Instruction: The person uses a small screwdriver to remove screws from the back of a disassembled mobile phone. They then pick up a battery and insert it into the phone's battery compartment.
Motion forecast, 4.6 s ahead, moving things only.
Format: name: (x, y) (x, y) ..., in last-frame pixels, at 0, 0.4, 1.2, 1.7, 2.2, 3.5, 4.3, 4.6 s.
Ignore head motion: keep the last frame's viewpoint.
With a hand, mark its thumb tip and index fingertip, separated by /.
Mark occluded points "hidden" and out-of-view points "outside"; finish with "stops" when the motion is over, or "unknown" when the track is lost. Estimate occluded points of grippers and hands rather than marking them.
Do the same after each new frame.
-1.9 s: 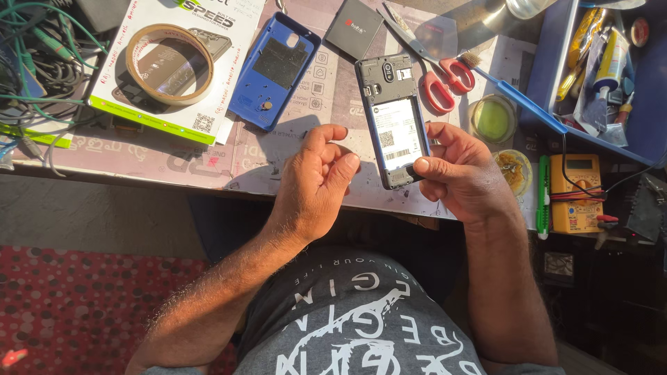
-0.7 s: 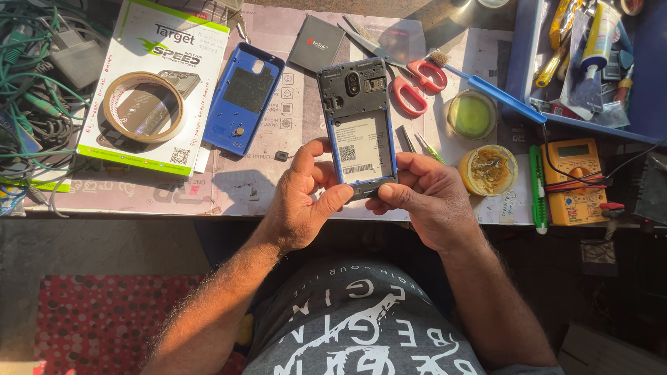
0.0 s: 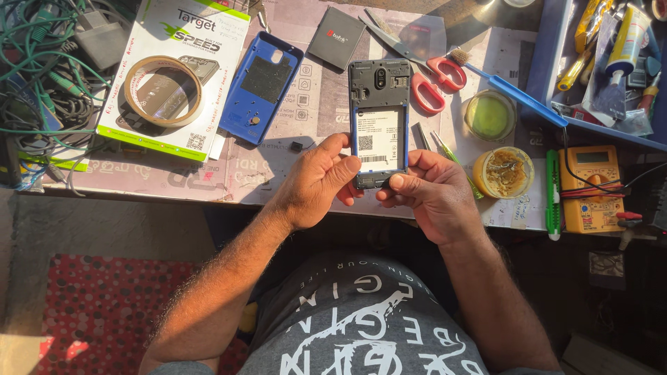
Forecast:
opened mobile phone: (379, 123) (382, 133) (370, 138) (391, 127) (396, 130) (381, 129) (381, 121) (383, 118)
left hand: (359, 159)/(366, 148) (361, 183)/(361, 152) (351, 192)/(352, 163) (371, 196)/(373, 186) (368, 192)/(368, 194) (371, 185)/(359, 190) (363, 177)/(357, 181) (362, 177)/(361, 174)
right hand: (398, 175)/(392, 164) (401, 177)/(396, 166) (395, 174)/(392, 164) (406, 186)/(401, 169) (406, 193)/(404, 170) (396, 173)/(396, 169) (390, 181)/(380, 165) (394, 186)/(382, 163)

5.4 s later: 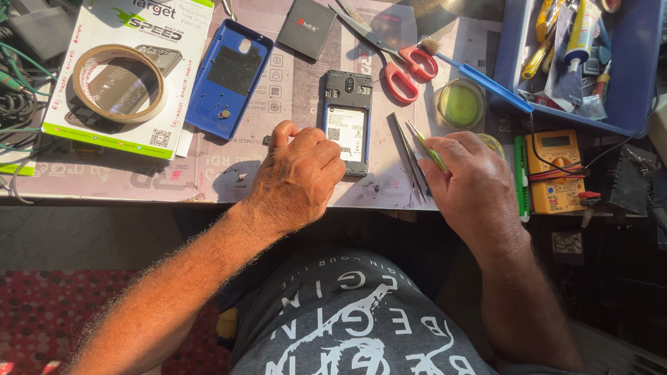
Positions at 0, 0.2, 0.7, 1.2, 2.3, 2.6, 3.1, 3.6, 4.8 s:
small green screwdriver: (431, 153) (427, 145) (428, 161) (459, 192) (403, 150) (379, 159) (331, 127) (288, 113) (319, 121)
left hand: (330, 175)/(332, 175) (336, 180)/(336, 175) (272, 124)/(265, 110) (252, 115)/(245, 104) (334, 150)/(332, 123) (338, 150)/(324, 147) (227, 59)/(202, 84) (251, 73)/(220, 50) (285, 136)/(281, 126)
right hand: (422, 164)/(430, 144) (404, 171)/(416, 149) (413, 177)/(419, 159) (367, 211)/(371, 203) (413, 159)/(410, 142) (393, 180)/(385, 150) (354, 123)/(366, 107) (309, 107)/(313, 82) (346, 122)/(365, 99)

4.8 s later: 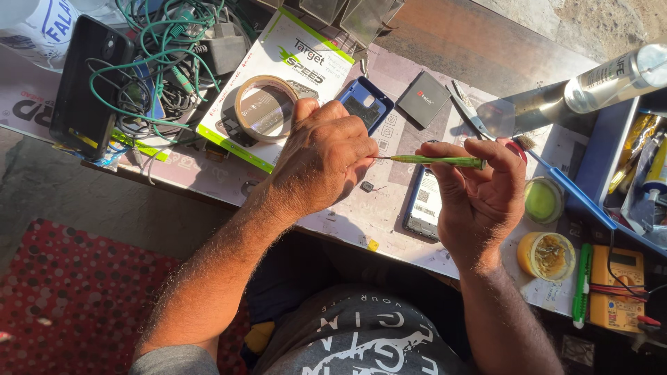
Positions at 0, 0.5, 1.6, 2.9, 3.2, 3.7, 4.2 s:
small green screwdriver: (431, 160) (435, 164) (454, 187) (401, 203) (399, 203) (398, 204) (394, 197)
left hand: (373, 165)/(375, 156) (376, 169)/(371, 162) (361, 229)/(361, 212) (359, 258)/(371, 205) stops
right hand: (440, 167)/(467, 152) (443, 172)/(473, 156) (460, 195)/(490, 181) (405, 217)/(416, 194) (404, 217)/(414, 193) (402, 216)/(413, 194) (395, 205)/(406, 186)

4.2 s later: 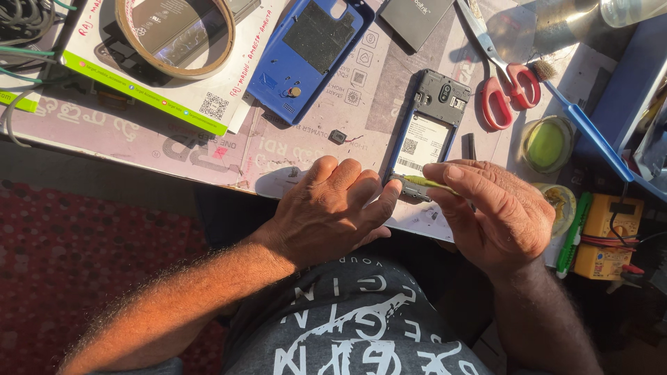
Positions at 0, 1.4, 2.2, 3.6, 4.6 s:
small green screwdriver: (431, 184) (423, 182) (413, 179) (341, 49) (458, 166)
left hand: (385, 237)/(397, 180) (384, 236)/(390, 182) (388, 231)/(396, 183) (400, 236)/(421, 180) (380, 180)/(361, 156)
right hand: (432, 187)/(450, 165) (418, 191)/(430, 166) (425, 192)/(430, 174) (345, 41)/outside (463, 173)/(511, 140)

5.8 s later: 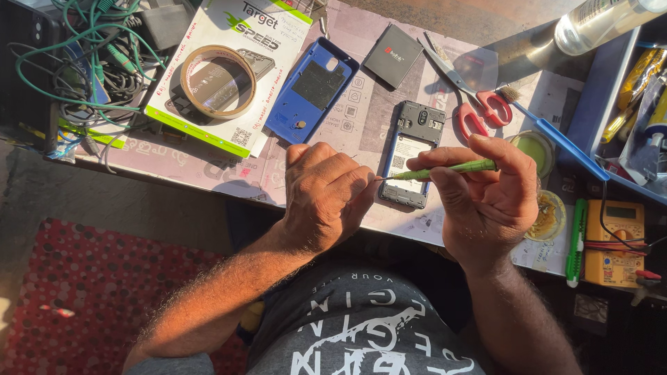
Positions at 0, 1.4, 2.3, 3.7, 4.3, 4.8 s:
small green screwdriver: (440, 171) (442, 174) (436, 179) (442, 191) stops
left hand: (381, 178)/(369, 183) (381, 183)/(371, 180) (384, 190)/(369, 174) (376, 209)/(374, 203) stops
right hand: (443, 174)/(473, 148) (445, 175)/(479, 146) (441, 174)/(475, 150) (440, 194)/(465, 175) (436, 195)/(462, 177) (432, 196)/(456, 178)

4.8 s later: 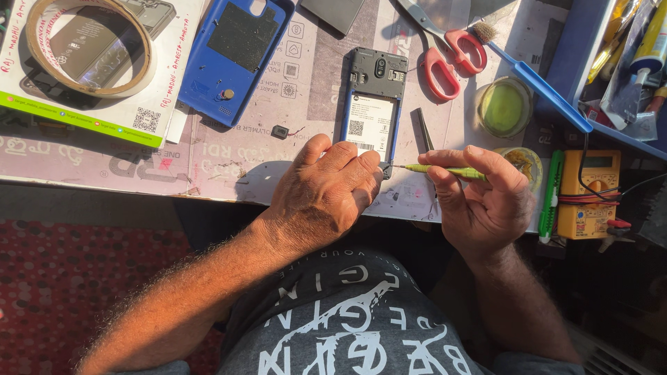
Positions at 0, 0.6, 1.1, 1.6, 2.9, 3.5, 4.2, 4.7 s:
small green screwdriver: (444, 171) (441, 171) (440, 171) (438, 172) stops
left hand: (375, 187)/(370, 184) (367, 188)/(370, 179) (365, 184)/(370, 180) stops
right hand: (439, 174)/(469, 153) (438, 174)/(468, 153) (435, 178)/(463, 155) (432, 176)/(461, 154) (427, 175)/(458, 153) (425, 178)/(459, 161) (430, 179)/(467, 159) (428, 184)/(471, 161)

